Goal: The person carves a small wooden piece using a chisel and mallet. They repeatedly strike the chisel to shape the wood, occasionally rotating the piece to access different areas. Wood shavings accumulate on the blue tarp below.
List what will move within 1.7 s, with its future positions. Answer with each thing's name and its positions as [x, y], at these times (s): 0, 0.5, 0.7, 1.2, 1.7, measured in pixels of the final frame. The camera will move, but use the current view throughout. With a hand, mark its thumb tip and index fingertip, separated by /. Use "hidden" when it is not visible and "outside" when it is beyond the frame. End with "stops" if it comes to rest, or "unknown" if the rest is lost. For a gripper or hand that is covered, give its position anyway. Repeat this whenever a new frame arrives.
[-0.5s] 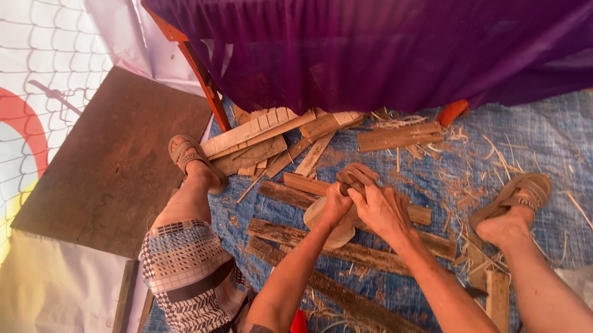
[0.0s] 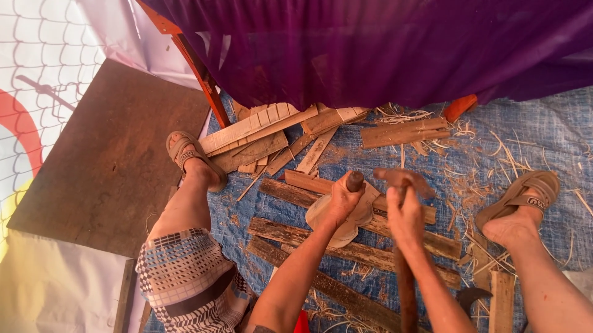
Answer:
claw hammer with wooden handle: [403, 199] [396, 184] [451, 183] [424, 185] [384, 186]
right hand: [394, 187]/[391, 192] [374, 185]/[381, 192] [423, 163]/[428, 187] [379, 187]/[390, 193] [390, 184]/[402, 200]

